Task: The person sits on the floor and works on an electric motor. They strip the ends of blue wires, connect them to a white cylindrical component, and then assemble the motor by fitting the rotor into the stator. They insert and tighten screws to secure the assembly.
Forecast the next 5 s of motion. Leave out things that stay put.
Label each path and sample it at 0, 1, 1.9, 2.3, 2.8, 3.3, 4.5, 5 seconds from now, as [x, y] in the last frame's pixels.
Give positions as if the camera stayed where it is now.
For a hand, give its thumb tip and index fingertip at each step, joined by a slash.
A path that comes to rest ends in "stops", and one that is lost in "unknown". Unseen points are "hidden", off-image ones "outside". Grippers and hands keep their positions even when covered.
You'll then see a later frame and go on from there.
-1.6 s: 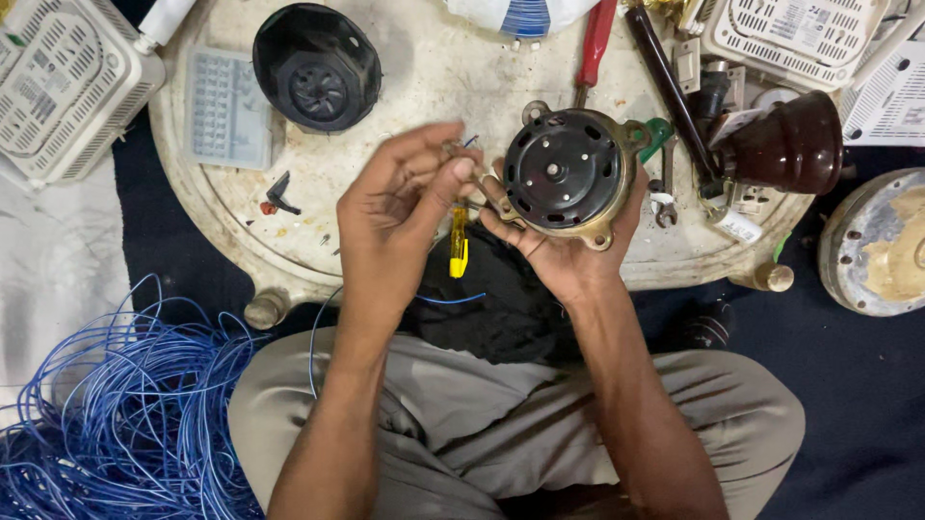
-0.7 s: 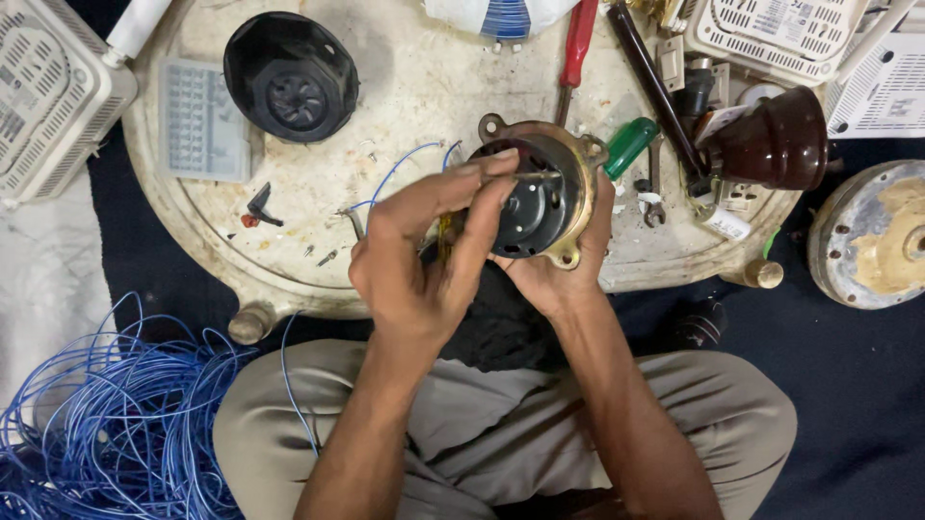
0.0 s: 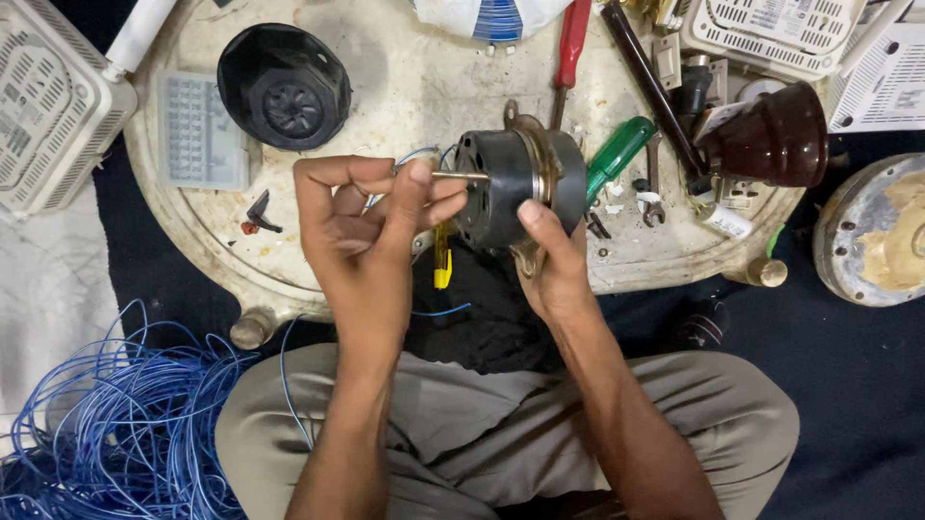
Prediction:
black electric motor with brass flange: [523, 185] [520, 190] [523, 192] [519, 202] [519, 203] [515, 208] stops
long metal bolt: [451, 175] [428, 196] [455, 198] [468, 201] [477, 208] [483, 207] [533, 199] [531, 191]
left hand: [416, 172]/[381, 166] [394, 190]/[387, 188] [433, 218]/[392, 203] [444, 221]/[407, 216] [466, 222]/[435, 204] [475, 220]/[430, 216] [293, 209]/[319, 185] [441, 212]/[434, 182]
right hand: [525, 212]/[517, 168] [475, 232]/[568, 138] [540, 216]/[529, 160] [560, 212]/[501, 181] [559, 221]/[506, 188] [558, 212]/[496, 179] [574, 205]/[485, 175] [578, 199]/[487, 180]

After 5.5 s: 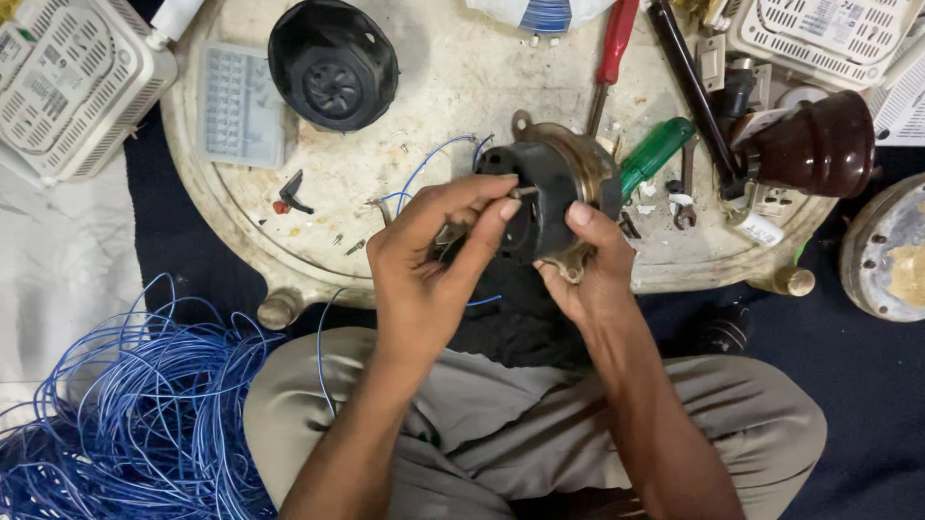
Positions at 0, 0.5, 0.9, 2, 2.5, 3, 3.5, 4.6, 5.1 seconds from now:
black electric motor with brass flange: [551, 194] [556, 186] [552, 192] [554, 189] [580, 175] [553, 195] [549, 199] [548, 183] [555, 183]
long metal bolt: [522, 191] [481, 175] hidden hidden [505, 181] hidden hidden [502, 170] hidden
left hand: [504, 209]/[498, 177] [460, 186]/[470, 180] [452, 188]/[461, 198] [447, 187]/[463, 193] [483, 203]/[491, 176] [424, 185]/[427, 157] [416, 198]/[423, 175] [495, 187]/[490, 157] [464, 187]/[458, 171]
right hand: [578, 204]/[538, 177] [510, 220]/[611, 139] [494, 229]/[608, 141] [477, 251]/[632, 143] [574, 227]/[616, 122] [651, 168]/[523, 167] [641, 159]/[521, 159] [578, 189]/[544, 148] [506, 221]/[619, 137]

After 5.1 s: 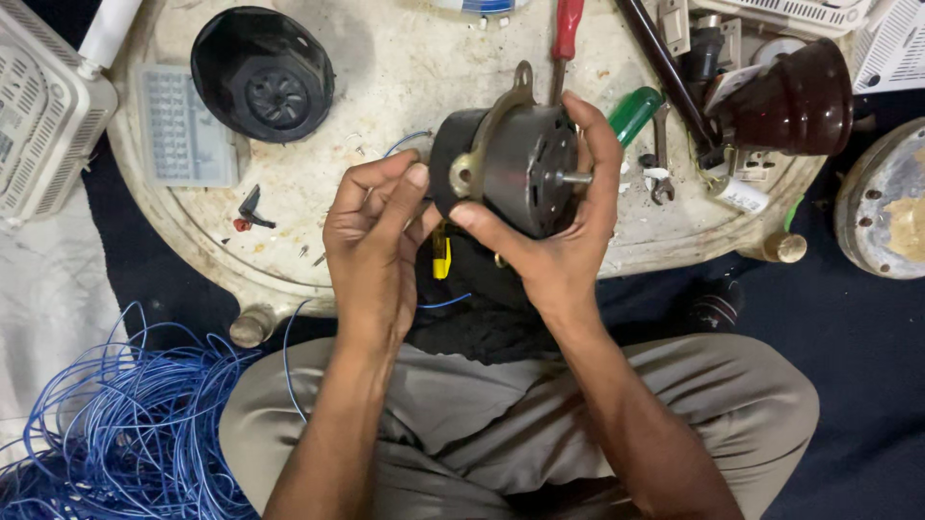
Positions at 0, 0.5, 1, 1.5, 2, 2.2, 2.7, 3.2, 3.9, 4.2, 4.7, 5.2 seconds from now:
black electric motor with brass flange: [506, 168] [508, 167] [515, 170] [511, 172] [505, 183] [503, 184] [500, 191] [501, 171] [504, 164] [497, 146] [506, 149] [516, 155]
long metal bolt: hidden hidden hidden hidden hidden hidden hidden [514, 199] [488, 184] [440, 156] [447, 170] [464, 179]
left hand: [415, 179]/[409, 163] [410, 180]/[414, 167] [416, 177]/[429, 179] [416, 190]/[426, 189] [423, 194]/[433, 201] [421, 200]/[426, 207] [419, 205]/[431, 204] [435, 212]/[435, 186] [448, 197]/[445, 178] [416, 188]/[431, 179] [423, 190]/[443, 175] [432, 191]/[454, 169]
right hand: [459, 212]/[569, 112] [447, 223]/[570, 115] [450, 228]/[581, 123] [448, 226]/[567, 118] [448, 240]/[537, 117] [445, 249]/[528, 122] [447, 257]/[498, 148] [453, 237]/[555, 108] [477, 232]/[539, 109] [509, 209]/[608, 88] [530, 217]/[503, 152] [575, 209]/[510, 155]

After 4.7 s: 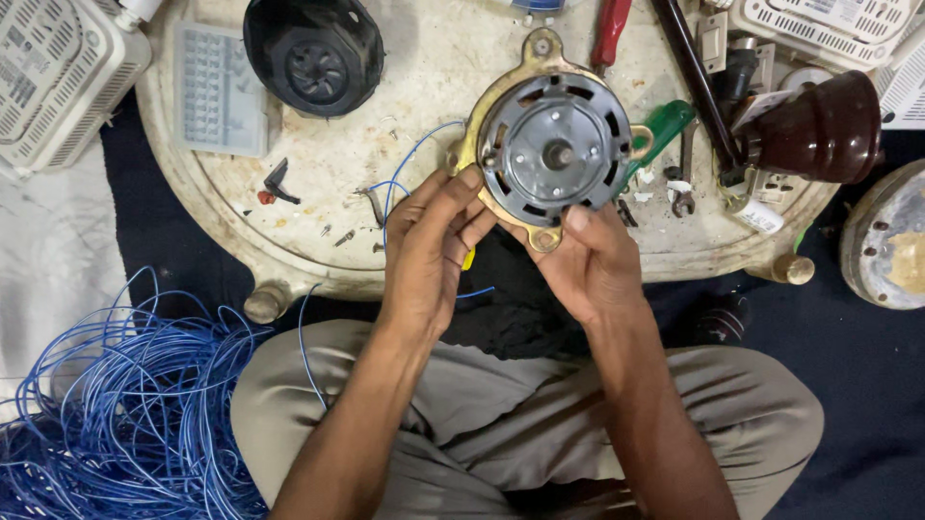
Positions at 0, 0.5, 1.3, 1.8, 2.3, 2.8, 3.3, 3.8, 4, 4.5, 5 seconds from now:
black electric motor with brass flange: [552, 146] [565, 153] [593, 137] [602, 135] [610, 137] [610, 146] [618, 145] [557, 161] [555, 166] [554, 160] [563, 152]
long metal bolt: [490, 162] [509, 172] [600, 141] hidden hidden hidden hidden hidden hidden hidden hidden
left hand: [466, 180]/[485, 166] [478, 181]/[499, 161] [474, 186]/[488, 166] [504, 205]/[509, 170] [484, 227]/[523, 169] [468, 218]/[510, 179] [473, 186]/[485, 171] [440, 171]/[470, 167] [437, 174]/[467, 162] [442, 169]/[471, 164] [454, 156]/[479, 160]
right hand: [573, 215]/[543, 149] [623, 210]/[554, 152] [679, 181]/[555, 149] [691, 176]/[541, 168] [690, 173]/[549, 145] [684, 178]/[540, 157] [687, 187]/[533, 170] [589, 210]/[550, 153] [587, 215]/[554, 157] [588, 209]/[533, 152] [599, 195]/[544, 139]

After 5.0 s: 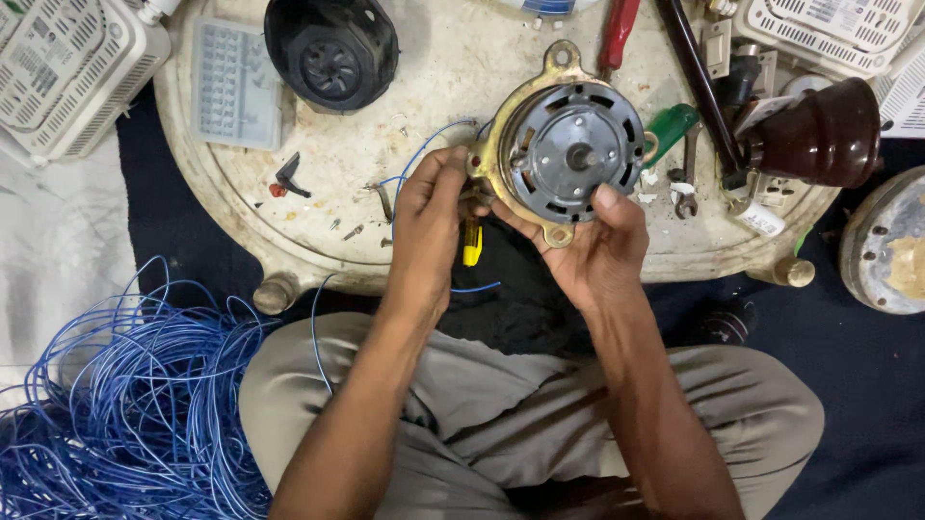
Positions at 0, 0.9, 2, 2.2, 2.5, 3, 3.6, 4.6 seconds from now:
black electric motor with brass flange: [567, 150] [615, 130] [569, 141] [563, 145] [564, 150] stops
small metal nut: hidden hidden hidden [465, 157] [491, 141] [517, 155] hidden [517, 149]
left hand: [459, 152]/[483, 157] [440, 197]/[446, 193] [452, 188]/[436, 176] [464, 161]/[459, 146] [475, 152]/[475, 123] [502, 168]/[502, 140] [512, 166]/[512, 138] [513, 160]/[511, 128]
right hand: [602, 191]/[548, 138] [642, 169]/[597, 124] [613, 184]/[566, 130] [619, 176]/[562, 128] [618, 169]/[575, 131] [622, 173]/[574, 128] [623, 161]/[573, 126] [618, 167]/[569, 133]

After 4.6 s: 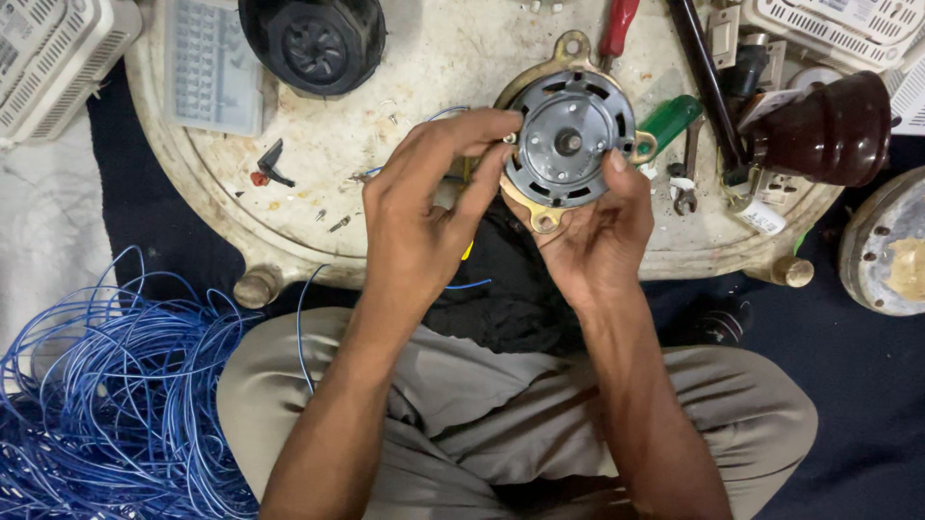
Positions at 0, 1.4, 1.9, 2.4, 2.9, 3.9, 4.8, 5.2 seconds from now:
left hand: [506, 149]/[505, 114] [512, 153]/[515, 121] [529, 158]/[500, 105] [513, 150]/[510, 117] [520, 164]/[504, 118] [516, 159]/[507, 116] [517, 149]/[517, 125] [511, 144]/[512, 121]
right hand: [617, 158]/[566, 120] [619, 155]/[566, 122] [621, 152]/[564, 121] [619, 154]/[562, 121] [614, 147]/[554, 116] [614, 149]/[556, 117] [608, 153]/[548, 123] [606, 155]/[544, 123]

